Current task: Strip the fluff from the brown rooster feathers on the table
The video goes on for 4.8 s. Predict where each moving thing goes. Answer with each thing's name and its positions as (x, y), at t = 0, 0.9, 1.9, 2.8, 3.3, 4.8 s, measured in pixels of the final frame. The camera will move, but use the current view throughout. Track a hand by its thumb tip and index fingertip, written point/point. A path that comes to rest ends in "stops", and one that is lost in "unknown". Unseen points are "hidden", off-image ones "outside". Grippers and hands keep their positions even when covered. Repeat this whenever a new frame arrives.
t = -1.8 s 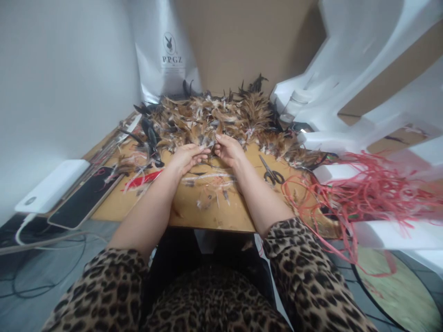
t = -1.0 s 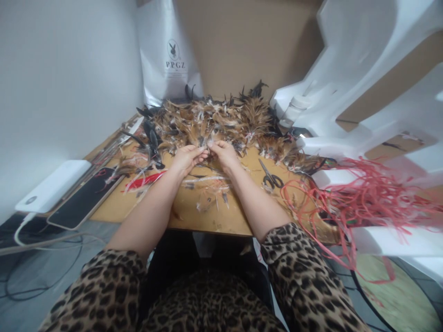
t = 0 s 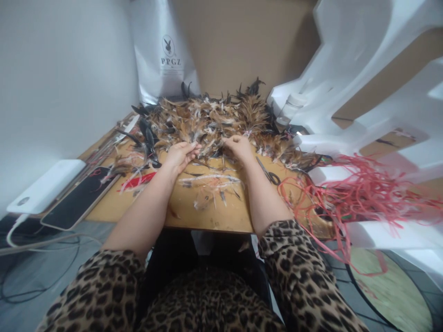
left hand: (197, 144)/(197, 146) (199, 145)/(199, 147) (199, 144)/(200, 143) (206, 150)/(205, 153) (193, 142)/(192, 143) (198, 147)/(197, 147)
right hand: (225, 139)/(227, 146) (225, 137)/(229, 141) (218, 134)/(221, 141) (205, 142)/(211, 147) (205, 154)/(210, 157) (211, 143)/(212, 147)

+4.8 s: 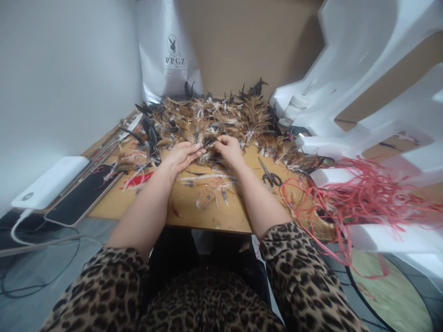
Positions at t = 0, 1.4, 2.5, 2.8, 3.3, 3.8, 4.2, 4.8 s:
left hand: (201, 146)/(199, 146) (205, 149)/(204, 150) (206, 148)/(205, 150) (205, 148)/(204, 149) (205, 147)/(204, 150) (202, 143)/(200, 147) (202, 145)/(201, 147) (207, 148)/(206, 153)
right hand: (214, 143)/(215, 147) (209, 140)/(213, 145) (205, 145)/(210, 148) (205, 146)/(207, 146) (206, 144)/(209, 145) (211, 142)/(213, 143) (206, 142)/(210, 145) (206, 143)/(212, 147)

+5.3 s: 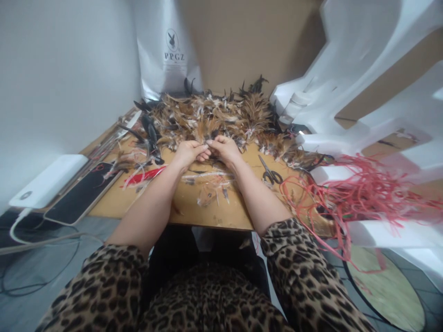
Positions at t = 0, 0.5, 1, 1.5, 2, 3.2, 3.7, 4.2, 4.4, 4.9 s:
bunch of brown rooster feathers: (206, 132) (196, 132) (196, 132) (206, 136) (202, 134) (201, 135) (207, 138) (205, 137) (204, 137) (200, 136)
right hand: (209, 139)/(214, 144) (226, 151)/(225, 152) (222, 149)/(224, 152) (212, 142)/(215, 146) (211, 147)/(211, 148) (225, 140)/(227, 141) (225, 135)/(226, 138) (215, 139)/(218, 140) (213, 141)/(215, 137) (220, 140)/(221, 141)

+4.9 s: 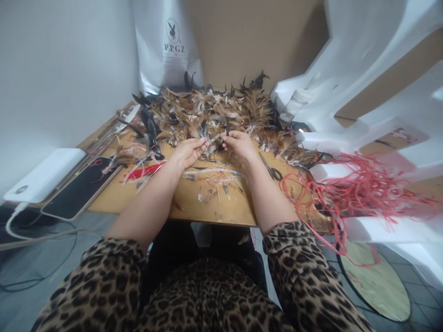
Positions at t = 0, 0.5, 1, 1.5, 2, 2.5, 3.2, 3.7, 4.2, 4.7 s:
bunch of brown rooster feathers: (201, 132) (208, 136) (210, 135) (211, 135) (210, 136) (211, 134) (217, 134) (219, 137) (221, 137) (213, 132)
left hand: (205, 140)/(206, 140) (208, 145)/(208, 144) (210, 144)/(208, 146) (211, 144)/(209, 146) (212, 147)/(211, 148) (215, 147)/(213, 150) (215, 148)/(213, 153) (212, 151)/(213, 155) (215, 152)/(216, 154) (213, 146)/(212, 151)

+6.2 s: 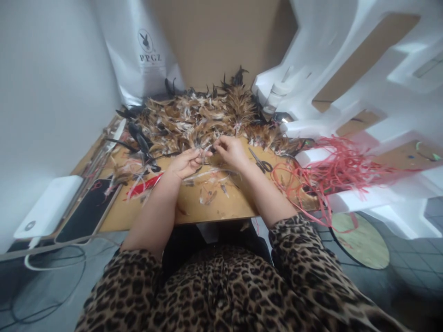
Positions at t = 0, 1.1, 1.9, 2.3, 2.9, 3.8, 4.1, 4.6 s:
bunch of brown rooster feathers: (201, 144) (206, 143) (203, 153) (219, 147) (212, 148) (211, 152) (222, 148) (217, 140)
left hand: (203, 152)/(202, 153) (208, 155)/(206, 158) (214, 170)/(210, 174) (218, 161)/(214, 165) (207, 159)/(209, 161) (216, 167)/(212, 171) (215, 160)/(213, 163) (215, 158)/(214, 161)
right hand: (215, 147)/(215, 150) (216, 150)/(214, 151) (208, 159)/(210, 162) (213, 154)/(218, 153) (208, 161)/(209, 164) (213, 160)/(215, 164) (216, 156)/(219, 154) (215, 154)/(220, 152)

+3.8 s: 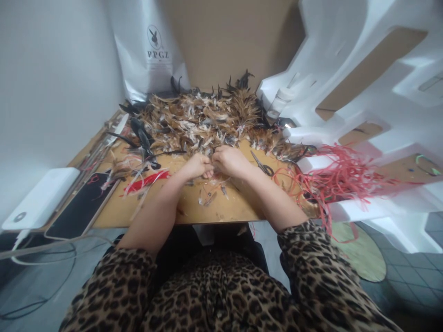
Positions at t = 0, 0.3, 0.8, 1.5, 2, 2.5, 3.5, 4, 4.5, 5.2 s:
bunch of brown rooster feathers: (213, 152) (225, 149) (221, 140) (222, 142) (220, 147) (222, 152) (217, 152) stops
left hand: (217, 168)/(213, 172) (217, 161)/(215, 164) (218, 159)/(216, 162) (218, 164)/(213, 169) (215, 155)/(216, 156) (216, 158)/(215, 160) (216, 161)/(213, 161) (217, 163)/(214, 163) (213, 161)/(211, 161) (216, 167)/(214, 164)
right hand: (215, 161)/(217, 165) (219, 156)/(221, 155) (218, 154)/(222, 153) (222, 151)/(228, 154) (217, 157)/(221, 159) (215, 160)/(216, 161) (219, 160)/(217, 157) (218, 162)/(217, 163) (217, 165)/(216, 165) (217, 165)/(212, 166)

